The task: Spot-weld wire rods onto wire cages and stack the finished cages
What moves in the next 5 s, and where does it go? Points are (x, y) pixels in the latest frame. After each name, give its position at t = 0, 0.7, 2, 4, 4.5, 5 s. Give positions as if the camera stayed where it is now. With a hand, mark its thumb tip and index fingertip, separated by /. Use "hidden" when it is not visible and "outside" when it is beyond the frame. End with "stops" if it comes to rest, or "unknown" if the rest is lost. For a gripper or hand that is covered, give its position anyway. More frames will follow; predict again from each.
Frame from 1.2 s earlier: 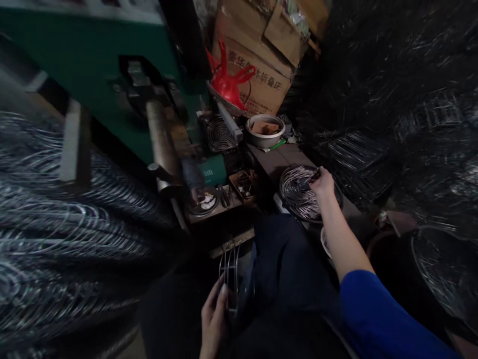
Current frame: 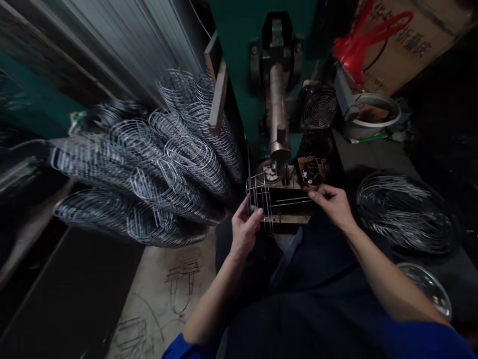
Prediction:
wire cage: (260, 200) (265, 191) (267, 179) hidden hidden (274, 195)
U-shaped wire rod: (290, 197) (284, 188) (289, 178) hidden hidden hidden
U-shaped wire rod: hidden hidden hidden hidden outside (372, 155)
left hand: (262, 210)/(252, 194) (267, 199)/(257, 184) (270, 180)/(261, 168) unknown
right hand: (310, 192)/(324, 202) (302, 184)/(316, 191) (304, 170)/(317, 177) (385, 206)/(386, 205) outside (419, 160)/(397, 165)

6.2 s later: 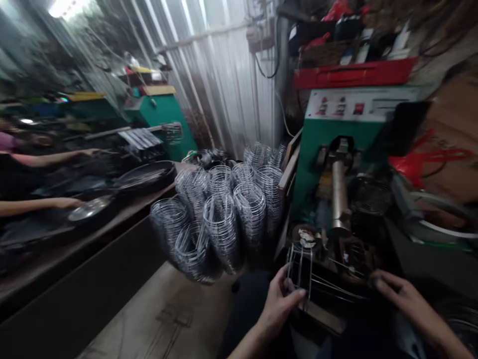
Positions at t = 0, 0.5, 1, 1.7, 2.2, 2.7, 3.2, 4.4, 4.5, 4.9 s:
wire cage: (300, 271) (311, 279) (313, 272) (316, 263) (318, 260) (318, 259) (319, 259) (306, 316) (306, 346) (302, 334)
U-shaped wire rod: (340, 284) (349, 292) (345, 282) (340, 270) (341, 266) (341, 262) (342, 261) (354, 323) (340, 337) (344, 339)
left hand: (307, 291)/(296, 264) (318, 307)/(304, 270) unknown
right hand: (378, 284)/(377, 288) (368, 284)/(363, 285) unknown

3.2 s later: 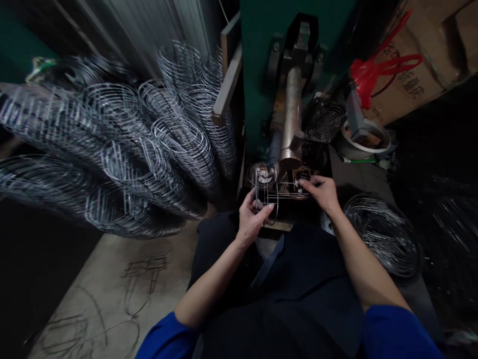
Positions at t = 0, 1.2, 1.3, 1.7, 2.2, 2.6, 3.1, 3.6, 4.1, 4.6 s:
wire cage: (267, 194) (255, 243) (257, 260) (254, 254) (265, 211) (267, 200) (268, 198) (269, 193) stops
U-shaped wire rod: (288, 190) (294, 235) (283, 245) (286, 245) (291, 209) (288, 195) (289, 189) (289, 187) (292, 189) (287, 185)
left hand: (273, 204)/(259, 187) (246, 261)/(237, 206) (247, 255)/(235, 220) (259, 270)/(251, 245) (268, 214)/(259, 200) (270, 200)/(260, 186) (271, 193)/(261, 181) (270, 190)/(263, 180) (268, 198)/(261, 185) (266, 194)/(258, 180)
right hand: (300, 180)/(312, 191) (305, 235)/(297, 226) (298, 244)/(292, 236) (301, 241)/(298, 234) (304, 201)/(317, 209) (300, 188)/(312, 196) (300, 181)/(312, 190) (300, 179)/(312, 188) (306, 192)/(307, 197) (296, 187)/(301, 193)

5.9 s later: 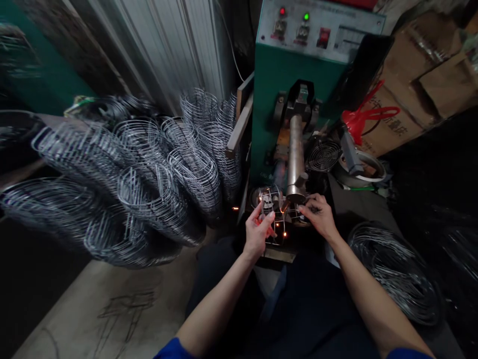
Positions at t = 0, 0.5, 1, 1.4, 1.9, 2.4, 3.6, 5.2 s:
wire cage: (273, 214) (277, 261) (273, 334) (286, 322) (286, 305) (287, 297) (284, 287) (285, 265)
left hand: (274, 213)/(266, 201) (259, 265)/(266, 263) (271, 264)/(274, 256) (275, 244)/(280, 240) (271, 224)/(272, 227) (268, 216)/(270, 220) (269, 218)/(272, 221) (288, 283)/(273, 270)
right hand: (299, 207)/(305, 213) (334, 244)/(329, 229) (294, 262)/(288, 261) (302, 246)/(296, 239) (296, 226)/(293, 222) (293, 217)/(291, 217) (296, 217)/(299, 228) (411, 318)/(403, 314)

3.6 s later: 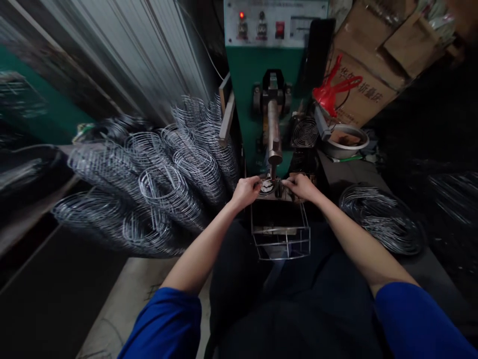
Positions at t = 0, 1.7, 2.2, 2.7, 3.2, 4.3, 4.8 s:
wire cage: (281, 233) (279, 217) (259, 206) (256, 199) (254, 193) (250, 189) (250, 184)
short wire piece: hidden hidden (286, 203) (277, 191) (276, 187) (278, 181) (280, 181)
left hand: (261, 186)/(264, 188) (281, 227)/(271, 223) (265, 226)/(252, 224) (265, 215)/(252, 214) (263, 210)/(250, 209) (259, 202)/(247, 203) (257, 198)/(245, 195)
right hand: (283, 183)/(287, 191) (384, 242)/(380, 242) (291, 203)/(284, 203) (284, 199)/(275, 195) (279, 193)/(273, 191) (281, 183)/(277, 184) (291, 182)/(287, 179)

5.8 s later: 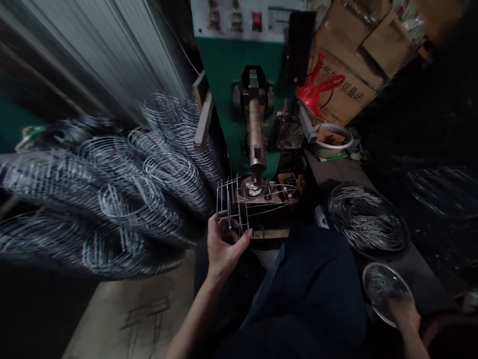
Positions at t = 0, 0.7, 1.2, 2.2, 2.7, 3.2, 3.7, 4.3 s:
wire cage: (239, 205) (234, 198) (226, 188) (221, 186) (227, 213) (232, 279) (238, 258) (238, 210)
short wire piece: hidden (262, 201) (258, 191) (256, 191) hidden hidden hidden hidden
left hand: (250, 229)/(229, 215) (248, 226)/(222, 207) (239, 211)/(211, 194) (235, 208)/(203, 185) (205, 236)/(185, 202) (222, 233)/(227, 235) (241, 263)/(234, 244) (233, 206)/(232, 201)
right hand: (384, 283)/(393, 296) (271, 210)/(259, 205) (268, 201)/(255, 196) (267, 199)/(253, 192) (281, 234)/(268, 231) (289, 255)/(280, 255) (285, 233)/(286, 239) (270, 194)/(274, 198)

